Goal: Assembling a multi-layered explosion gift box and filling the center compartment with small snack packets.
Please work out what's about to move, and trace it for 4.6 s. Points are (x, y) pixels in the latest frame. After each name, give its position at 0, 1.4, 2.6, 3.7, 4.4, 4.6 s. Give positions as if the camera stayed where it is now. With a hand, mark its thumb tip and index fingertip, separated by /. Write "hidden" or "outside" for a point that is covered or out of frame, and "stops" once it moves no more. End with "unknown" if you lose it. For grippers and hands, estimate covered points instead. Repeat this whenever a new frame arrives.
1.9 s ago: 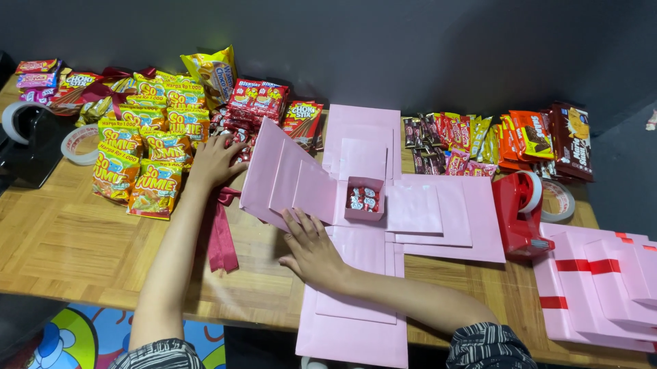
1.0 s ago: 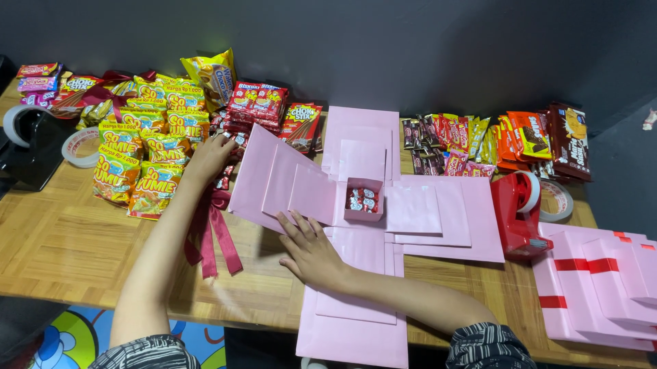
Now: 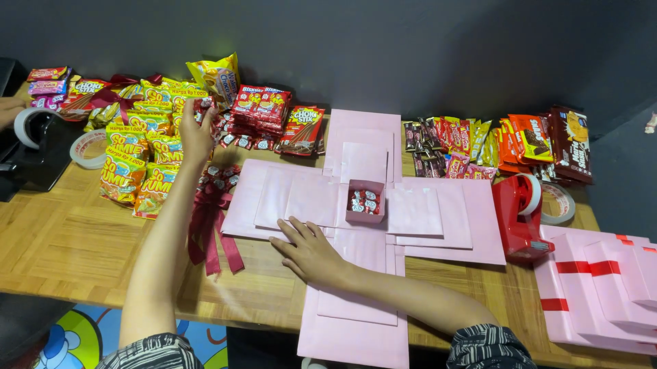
handful of red-and-white candies: (203, 109) (315, 181) (323, 188) (332, 195) stops
red-and-white wrapped candy: hidden hidden hidden (339, 178) (359, 196) (359, 195)
left hand: (215, 110)/(208, 104) (313, 166)/(315, 163) (327, 171)/(329, 169) (343, 182)/(342, 178) (338, 179)/(341, 176) (337, 178)/(341, 177)
right hand: (283, 260)/(269, 238) (362, 193)/(361, 188) (355, 189)/(350, 170) (345, 170)/(343, 160) (372, 214)/(369, 208) (372, 219)/(370, 210)

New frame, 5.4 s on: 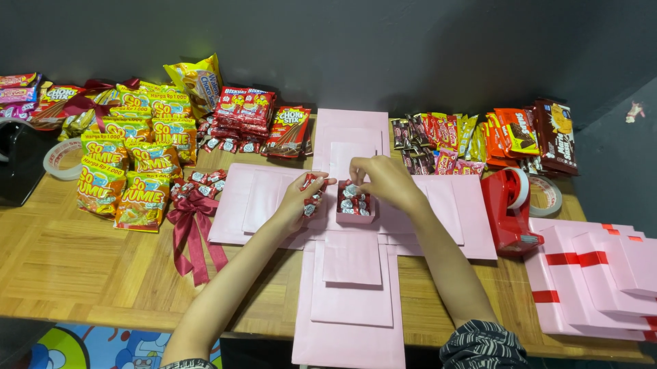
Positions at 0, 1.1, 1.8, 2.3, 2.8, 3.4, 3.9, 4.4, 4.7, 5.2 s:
handful of red-and-white candies: (312, 196) (318, 202) (316, 210) (309, 195) (311, 197) (315, 201) (315, 202) (319, 209) (315, 209) (307, 203)
red-and-white wrapped candy: hidden hidden (324, 189) (328, 180) (334, 184) (351, 194) (349, 193) hidden hidden hidden
red-and-white wrapped candy: hidden hidden hidden hidden hidden hidden hidden (333, 186) (342, 177) (348, 207)
left hand: (322, 177)/(326, 174) (325, 179)/(332, 174) (324, 187)/(340, 186) (305, 171)/(323, 181) (324, 181)/(321, 184) (325, 177)/(325, 185) (315, 171)/(327, 178) (324, 178)/(335, 179) (324, 175)/(338, 177) (309, 170)/(322, 175)
right hand: (360, 193)/(355, 182) (334, 193)/(331, 177) (334, 190)/(328, 186) (344, 181)/(338, 177) (337, 189)/(331, 180) (365, 194)/(360, 190) (367, 199)/(367, 193) (333, 195)/(336, 183) (348, 184)/(350, 178) (357, 209)/(356, 207)

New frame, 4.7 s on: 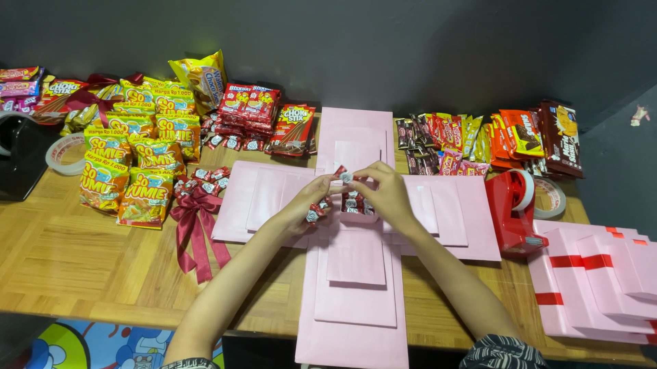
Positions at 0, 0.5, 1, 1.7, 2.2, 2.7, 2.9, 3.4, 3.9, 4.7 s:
handful of red-and-white candies: (318, 209) (309, 203) (319, 207) (322, 200) (322, 196) (326, 189) (329, 196) (328, 193) (325, 191) hidden
red-and-white wrapped candy: (345, 177) (351, 207) hidden hidden hidden hidden hidden hidden hidden hidden
red-and-white wrapped candy: hidden hidden (329, 187) (359, 192) (352, 198) hidden hidden hidden hidden hidden
left hand: (327, 174)/(341, 177) (312, 170)/(324, 174) (322, 174)/(330, 178) (323, 176)/(329, 179) (315, 174)/(329, 176) (335, 189)/(332, 173) (330, 185)/(332, 177) (324, 177)/(331, 173) (321, 176)/(329, 165) (310, 169)/(327, 174)
right hand: (351, 184)/(353, 178) (359, 210)/(359, 208) (318, 218)/(318, 197) (357, 187)/(354, 186) (351, 197)/(352, 190) (348, 190)/(347, 180) (358, 181)/(356, 177) (360, 184)/(360, 186) (354, 186)/(349, 182) (368, 172)/(376, 166)

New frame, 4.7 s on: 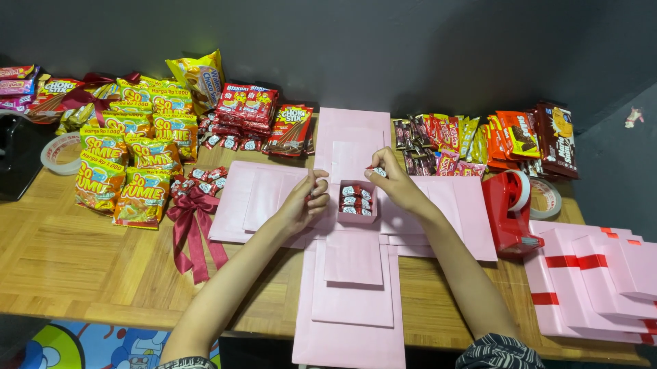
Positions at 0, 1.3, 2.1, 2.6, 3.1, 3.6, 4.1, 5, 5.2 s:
red-and-white wrapped candy: (379, 171) (349, 191) (348, 191) (348, 191) hidden hidden hidden hidden hidden
few red-and-white candies: hidden hidden (209, 176) (209, 176) (214, 176) (217, 166) (283, 152) (322, 179) (322, 179)
left hand: (309, 168)/(326, 173) (343, 202)/(336, 192) (329, 185)/(335, 180) (262, 150)/(268, 144) (218, 181)/(218, 164) (221, 169)/(219, 159) (287, 155)/(285, 139) (327, 182)/(324, 165) (328, 183)/(322, 163)
right hand: (368, 172)/(375, 166) (354, 185)/(349, 179) (367, 206)/(372, 198) (361, 194)/(365, 188) (362, 190)/(363, 187) (362, 188)/(363, 187) (351, 179)/(349, 167) (358, 193)/(360, 189) (359, 185)/(362, 187)

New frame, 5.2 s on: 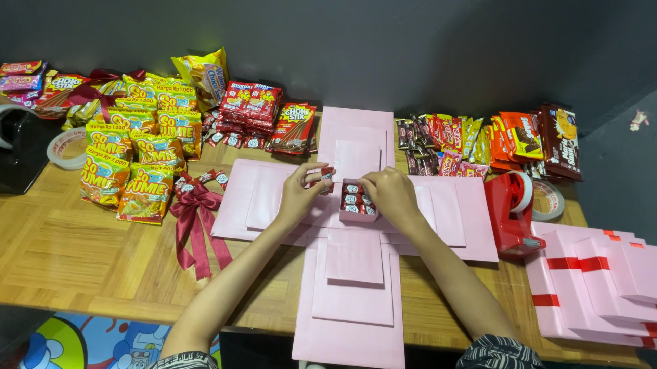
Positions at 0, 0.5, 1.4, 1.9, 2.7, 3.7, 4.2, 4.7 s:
few red-and-white candies: (325, 176) (336, 190) (331, 177) hidden hidden hidden hidden hidden
red-and-white wrapped candy: hidden hidden hidden (364, 196) (347, 197) (348, 195) hidden hidden
small bunch of red-and-white candies: (215, 177) (215, 177) (215, 177) (215, 177) (216, 180) (301, 142) (349, 166) (336, 155)
left hand: (331, 181)/(326, 161) (343, 196)/(341, 177) (329, 183)/(328, 162) (327, 178)/(327, 164) (217, 180)/(210, 166) (312, 151)/(304, 127) (360, 181)/(358, 165) (332, 158)/(345, 137)
right hand: (361, 183)/(364, 185) (349, 193)/(345, 176) (358, 211)/(360, 204) (361, 189)/(357, 185) (347, 190)/(346, 189) (349, 190)/(350, 193) (362, 171)/(364, 159) (360, 192)/(364, 186)

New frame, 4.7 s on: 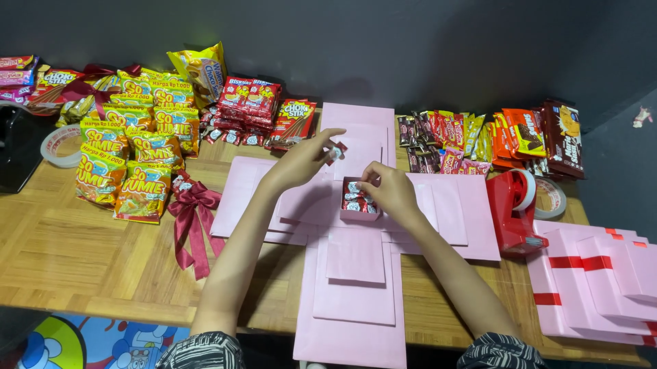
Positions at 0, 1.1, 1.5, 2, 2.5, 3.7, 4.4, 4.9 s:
small bunch of red-and-white candies: (336, 153) (351, 183) stops
red-and-white wrapped candy: (356, 189) (369, 195) hidden hidden hidden hidden hidden hidden
left hand: (332, 156)/(345, 134) (356, 185)/(353, 179) (352, 187)/(350, 181) (351, 195)/(350, 183) (354, 192)/(354, 181) (227, 150)/(223, 136) (235, 156)/(237, 140) (217, 149)/(227, 146)
right hand: (359, 190)/(364, 184) (372, 183)/(375, 183) (368, 203)/(372, 194) (375, 189)/(377, 188) (371, 179)/(373, 178) (376, 172)/(374, 169) stops

